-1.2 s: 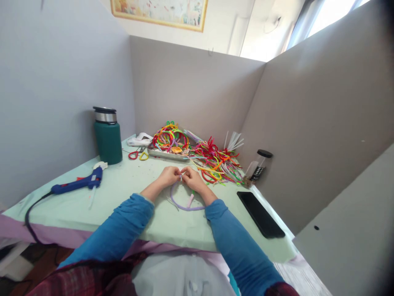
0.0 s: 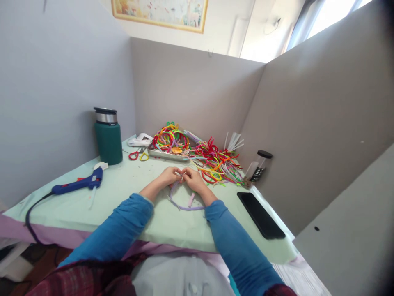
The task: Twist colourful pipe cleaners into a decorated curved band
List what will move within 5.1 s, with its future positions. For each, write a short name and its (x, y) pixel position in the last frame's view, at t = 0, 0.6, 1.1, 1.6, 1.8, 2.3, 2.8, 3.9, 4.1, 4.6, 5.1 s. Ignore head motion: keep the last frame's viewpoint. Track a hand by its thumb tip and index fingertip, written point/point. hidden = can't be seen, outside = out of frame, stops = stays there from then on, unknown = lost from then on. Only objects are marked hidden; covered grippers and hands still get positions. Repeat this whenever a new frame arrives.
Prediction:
lavender pipe cleaner: (175, 205) (176, 205) (176, 206) (176, 208) (176, 208) (177, 208) (177, 209) (177, 207) (177, 206) (177, 206) (185, 198)

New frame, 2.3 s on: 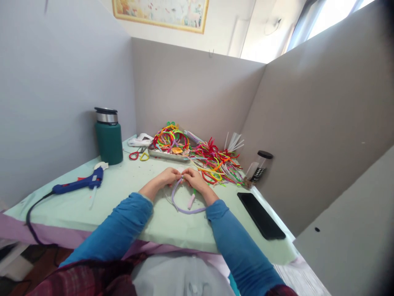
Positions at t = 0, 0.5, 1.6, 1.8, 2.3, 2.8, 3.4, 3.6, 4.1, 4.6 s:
lavender pipe cleaner: (177, 208) (177, 209) (177, 207) (177, 206) (177, 206) (185, 198) (192, 186) (193, 183) (196, 178) (201, 177)
right hand: (185, 176)/(182, 175) (185, 177)/(182, 176) (183, 177)/(182, 178) (184, 177)/(182, 179) (185, 177)/(184, 180) (185, 177)/(184, 179) (182, 177)/(182, 177) (181, 177)/(181, 174) (182, 173)/(182, 175) (190, 167)/(186, 173)

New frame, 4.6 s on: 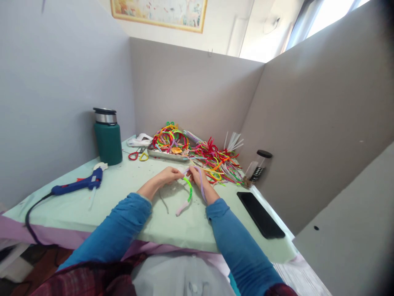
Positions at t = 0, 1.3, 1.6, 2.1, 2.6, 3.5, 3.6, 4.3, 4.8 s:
lavender pipe cleaner: (201, 177) (194, 169) (188, 172) (182, 178) (182, 178) (184, 183) stops
right hand: (190, 167)/(186, 173) (196, 164)/(193, 165) (184, 175)/(182, 176) stops

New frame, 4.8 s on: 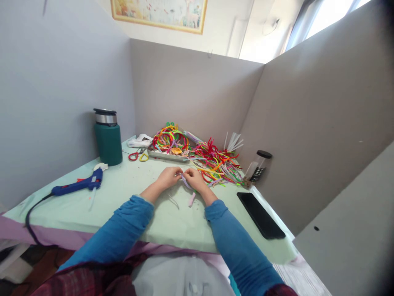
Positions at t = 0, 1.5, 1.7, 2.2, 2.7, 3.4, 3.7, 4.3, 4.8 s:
lavender pipe cleaner: (187, 184) (186, 185) (187, 184) (188, 180) (187, 180) (179, 176) (163, 149) (192, 169) (199, 176)
left hand: (181, 177)/(183, 176) (181, 175)/(183, 173) (181, 175)/(183, 173) (183, 173)/(183, 174) (182, 173)/(179, 177) (176, 160)/(177, 176) (180, 164)/(178, 177) (182, 172)/(177, 179) (182, 173)/(183, 172)

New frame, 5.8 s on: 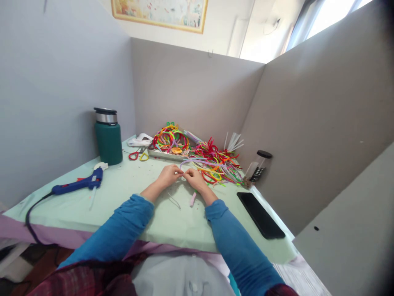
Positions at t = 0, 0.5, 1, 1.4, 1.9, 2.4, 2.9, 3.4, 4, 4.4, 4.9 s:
lavender pipe cleaner: (199, 161) (198, 159) (197, 159) (197, 161) (188, 168) (183, 178) (182, 179) (182, 180) (184, 178) stops

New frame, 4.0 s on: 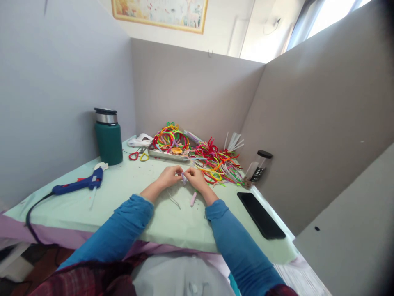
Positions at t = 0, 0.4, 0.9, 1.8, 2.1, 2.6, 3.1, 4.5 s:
lavender pipe cleaner: (184, 178) (186, 178) (185, 176) (183, 173) (181, 171) (179, 169) (164, 159) (185, 186)
left hand: (183, 177)/(183, 175) (184, 175)/(184, 175) (181, 174)/(184, 175) (181, 171)/(179, 179) (181, 167)/(177, 179) (180, 162)/(177, 174) (176, 158)/(180, 166) (184, 174)/(179, 178)

